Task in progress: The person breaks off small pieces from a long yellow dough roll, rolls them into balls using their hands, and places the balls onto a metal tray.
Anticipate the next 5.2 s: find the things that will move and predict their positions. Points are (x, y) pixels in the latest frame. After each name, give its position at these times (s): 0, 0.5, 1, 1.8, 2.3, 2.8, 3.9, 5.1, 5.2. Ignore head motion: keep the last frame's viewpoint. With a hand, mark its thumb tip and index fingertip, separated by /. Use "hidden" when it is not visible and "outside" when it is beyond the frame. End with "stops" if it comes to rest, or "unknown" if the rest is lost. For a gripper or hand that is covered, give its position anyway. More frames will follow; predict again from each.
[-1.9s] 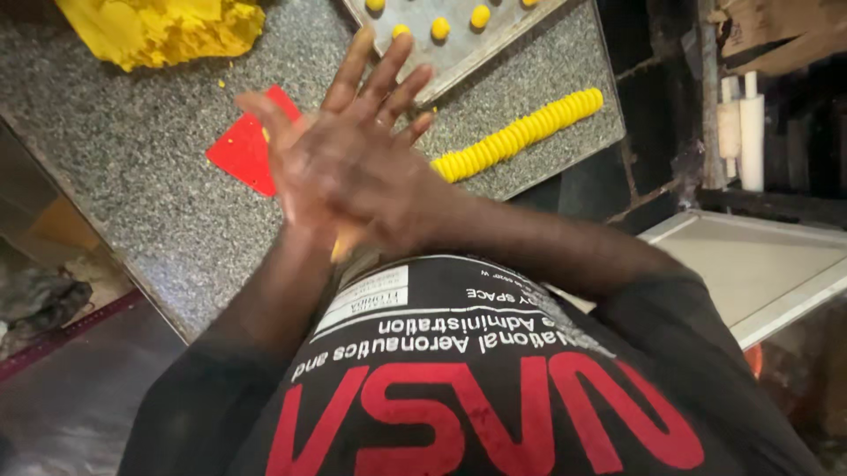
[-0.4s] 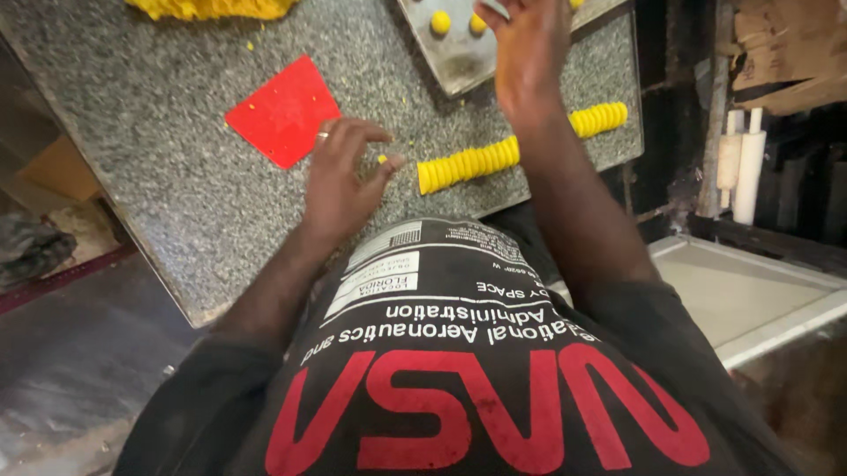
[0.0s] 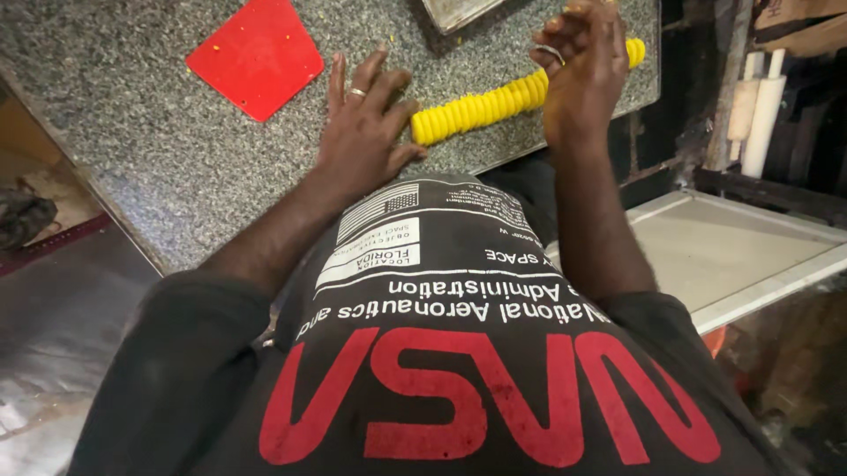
left hand: (428, 156)/(415, 105) (378, 101)/(401, 68) (343, 40)/(434, 19) (317, 5)/outside (307, 10)/(429, 20) (397, 96)/(409, 87) (303, 24)/outside outside outside
right hand: (608, 16)/(578, 15) (535, 30)/(512, 24) (384, 136)/outside (350, 90)/outside (401, 108)/(399, 59) (401, 116)/(387, 75) (336, 181)/(299, 45) (398, 109)/outside (389, 130)/outside

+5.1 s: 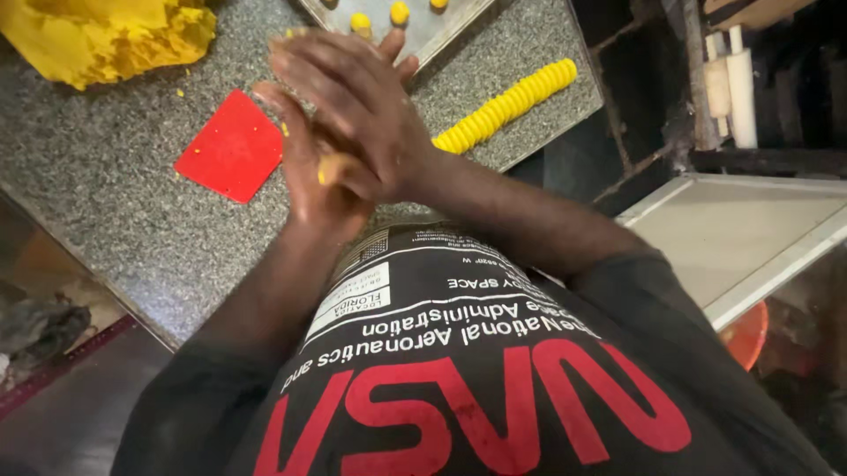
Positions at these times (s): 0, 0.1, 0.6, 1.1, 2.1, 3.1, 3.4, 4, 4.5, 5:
small yellow dough piece: hidden hidden (411, 59) (388, 68) stops
small yellow dough piece: hidden hidden hidden hidden (348, 172) (278, 181) (318, 194) hidden hidden hidden
left hand: (265, 115)/(340, 43) (274, 102)/(353, 34) (271, 85)/(309, 82) (406, 204)/(384, 151) (357, 181)/(343, 162) (249, 154)/(282, 158) (304, 176)/(320, 105) (202, 130)/(326, 42) (318, 126)/(388, 70) (209, 120)/(341, 51)
right hand: (324, 187)/(278, 79) (320, 206)/(265, 106) (461, 10)/(414, 19) (517, 44)/(479, 48) (420, 80)/(403, 78) (350, 150)/(341, 142) (338, 135)/(325, 102) (323, 268)/(252, 163) (308, 205)/(258, 77) (328, 269)/(266, 178)

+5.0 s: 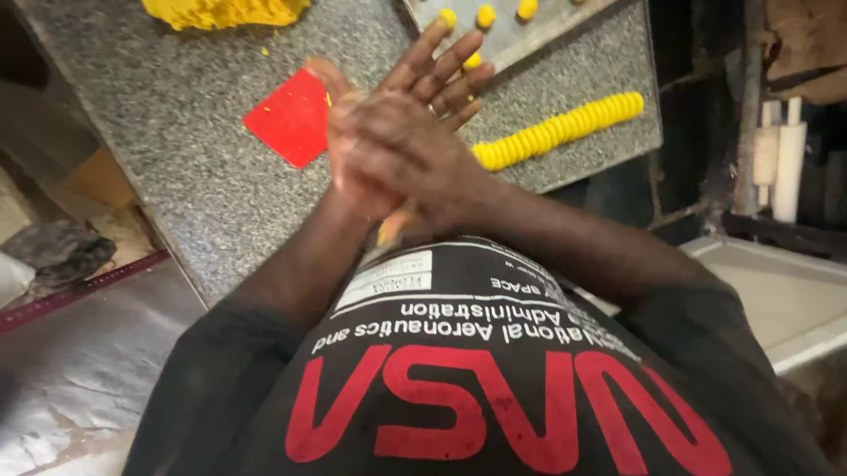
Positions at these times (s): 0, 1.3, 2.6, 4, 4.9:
left hand: (302, 65)/(443, 25) (295, 84)/(377, 78) (324, 65)/(430, 21) (396, 133)/(390, 123) (377, 116)/(419, 98)
right hand: (382, 235)/(345, 133) (370, 146)/(363, 135) (357, 185)/(332, 86) outside (501, 90)/(494, 70)

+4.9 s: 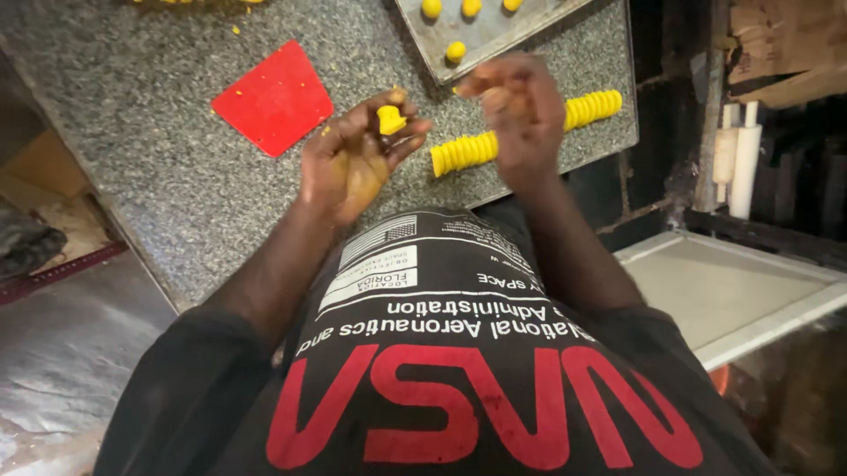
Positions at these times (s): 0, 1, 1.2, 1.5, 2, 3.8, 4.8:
left hand: (361, 114)/(404, 96) (334, 46)/(460, 21) (353, 46)/(465, 14) (328, 101)/outside (343, 45)/(453, 7) (413, 149)/(402, 128) (389, 118)/(414, 106)
right hand: (490, 93)/(483, 72) (361, 236)/(325, 111) (374, 199)/(346, 46) (377, 176)/(368, 46) (371, 219)/(326, 87) unknown

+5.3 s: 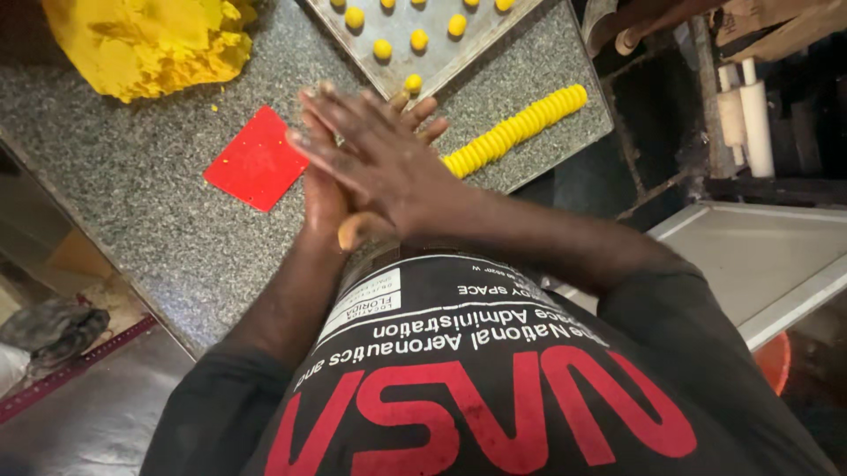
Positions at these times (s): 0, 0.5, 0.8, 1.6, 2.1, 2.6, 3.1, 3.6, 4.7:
small yellow dough piece: (357, 170) (350, 177) (346, 182) hidden hidden hidden (344, 151) (374, 54) hidden
left hand: (296, 118)/(375, 75) (310, 114)/(389, 60) (305, 119)/(357, 39) (273, 101)/(382, 51) (281, 91)/(393, 44) (304, 106)/(410, 48) (309, 87)/(364, 102) (280, 109)/(302, 111) (314, 132)/(353, 130)
right hand: (343, 236)/(290, 131) (303, 161)/(309, 52) (326, 220)/(283, 124) (326, 159)/(309, 71) (355, 200)/(320, 105) (324, 112)/(341, 19) (446, 67)/(409, 81) (424, 9)/(376, 31) (379, 173)/(374, 140)

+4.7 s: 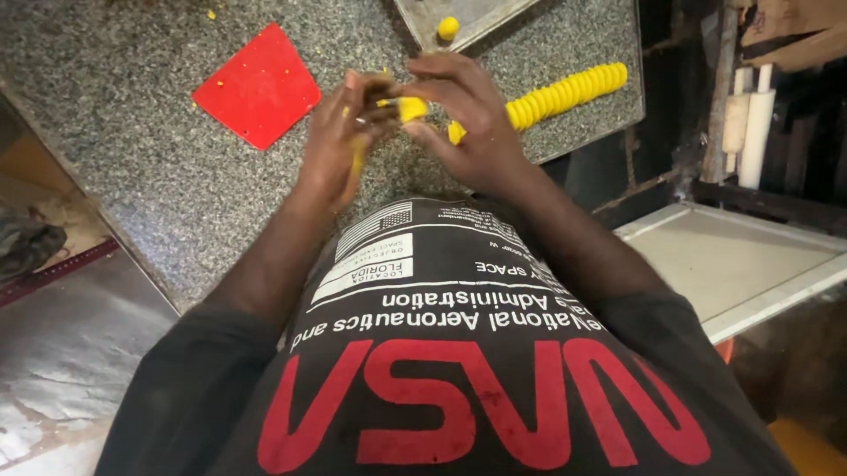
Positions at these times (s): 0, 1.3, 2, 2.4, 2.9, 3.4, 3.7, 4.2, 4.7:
small yellow dough piece: (412, 108) hidden (393, 113) (381, 117) (370, 120) (417, 13) outside hidden hidden
small yellow dough piece: hidden hidden hidden hidden (433, 121) (433, 121) (433, 121) (433, 121) (367, 121)
left hand: (346, 76)/(386, 80) (292, 54)/outside (293, 23)/outside (285, 27)/outside (277, 21)/(417, 21) (411, 61)/(414, 33) (317, 42)/(339, 48) (292, 79)/(310, 88) (335, 63)/(384, 72)
right hand: (411, 136)/(413, 98) (344, 167)/(327, 28) (349, 168)/(315, 29) (347, 192)/(301, 68) (404, 148)/(367, 56) (444, 45)/(396, 53) outside (444, 82)/(448, 59) (389, 117)/(374, 92)

